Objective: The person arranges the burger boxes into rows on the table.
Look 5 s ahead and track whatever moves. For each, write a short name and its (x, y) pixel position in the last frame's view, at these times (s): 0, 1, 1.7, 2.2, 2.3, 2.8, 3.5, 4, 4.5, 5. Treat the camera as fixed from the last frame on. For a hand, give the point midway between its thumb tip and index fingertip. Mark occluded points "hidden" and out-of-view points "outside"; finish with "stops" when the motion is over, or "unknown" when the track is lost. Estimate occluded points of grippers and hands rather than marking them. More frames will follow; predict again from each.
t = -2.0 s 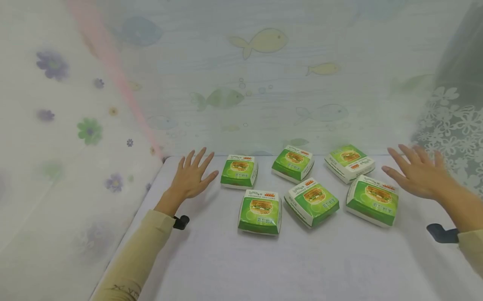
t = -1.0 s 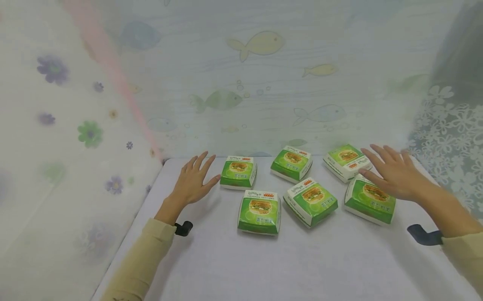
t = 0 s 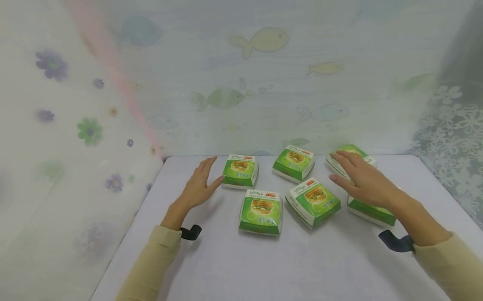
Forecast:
right hand: (327, 167) (278, 169) (255, 158) (252, 158) (252, 158) (250, 162) (252, 163) (251, 170) (255, 175) (252, 179)

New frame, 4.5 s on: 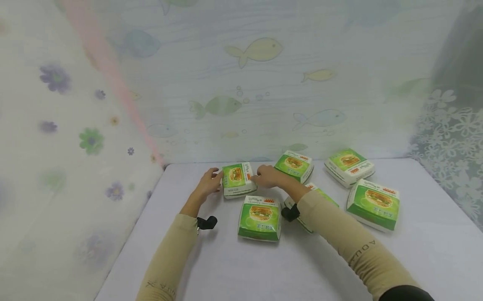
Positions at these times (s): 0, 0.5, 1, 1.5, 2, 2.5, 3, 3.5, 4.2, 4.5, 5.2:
green and white burger box: (238, 179) (237, 179) (237, 179) (240, 179) (241, 180) (240, 179) (240, 179) (241, 172) stops
left hand: (219, 170) (223, 171) (220, 175) (224, 172) (220, 179) (225, 174) (226, 177) (227, 169) (227, 167) (223, 167) (224, 181)
right hand: (254, 181) (251, 185) (251, 169) (254, 177) (253, 173) (254, 183) (251, 182) (247, 175) (249, 171) (253, 170) (268, 184)

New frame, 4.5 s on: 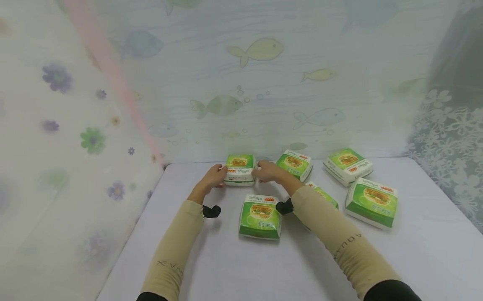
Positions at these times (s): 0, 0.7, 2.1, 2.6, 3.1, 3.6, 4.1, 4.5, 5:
left hand: (223, 166) (225, 180) (243, 201) (241, 200) (237, 203) (242, 203) (237, 207) (241, 198) (236, 204)
right hand: (253, 169) (268, 183) (272, 206) (272, 213) (268, 201) (272, 212) (267, 202) (271, 215) (269, 212)

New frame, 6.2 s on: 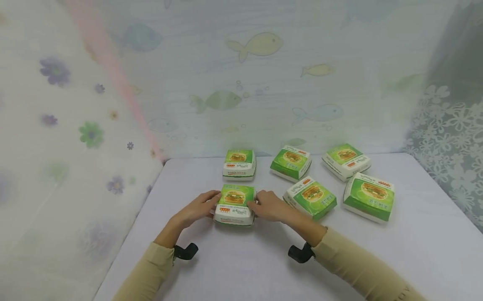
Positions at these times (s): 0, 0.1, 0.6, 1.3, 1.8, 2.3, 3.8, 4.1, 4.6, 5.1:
left hand: (221, 194) (219, 194) (214, 195) (227, 177) (254, 170) (266, 162) (272, 163) (275, 165) (273, 163) (271, 161)
right hand: (248, 206) (246, 207) (245, 210) (272, 194) (298, 178) (311, 154) (303, 159) (301, 166) (304, 156) (302, 164)

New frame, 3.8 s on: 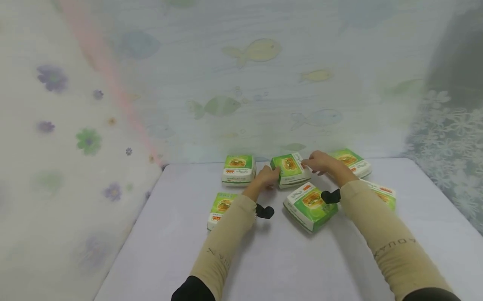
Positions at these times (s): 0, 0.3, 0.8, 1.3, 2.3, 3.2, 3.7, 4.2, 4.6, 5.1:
left hand: (271, 168) (275, 170) (273, 167) (271, 166) (274, 170) (270, 163) (277, 183) (285, 193) (285, 189) (284, 197)
right hand: (303, 164) (301, 171) (304, 161) (302, 169) (301, 174) (304, 169) (316, 184) (315, 190) (315, 200) (310, 186)

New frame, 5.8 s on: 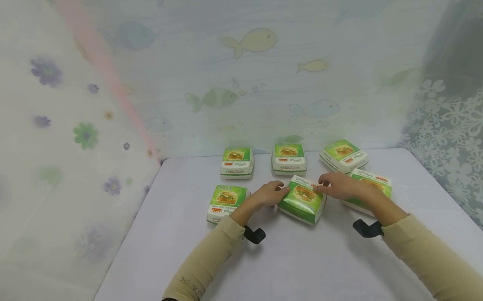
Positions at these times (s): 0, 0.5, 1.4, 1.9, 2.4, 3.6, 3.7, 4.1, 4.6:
left hand: (284, 187) (283, 191) (281, 190) (281, 186) (280, 193) (277, 187) (276, 187) (275, 195) (277, 194)
right hand: (313, 187) (307, 184) (301, 181) (307, 186) (305, 189) (307, 197) (307, 196) (306, 199) (308, 202)

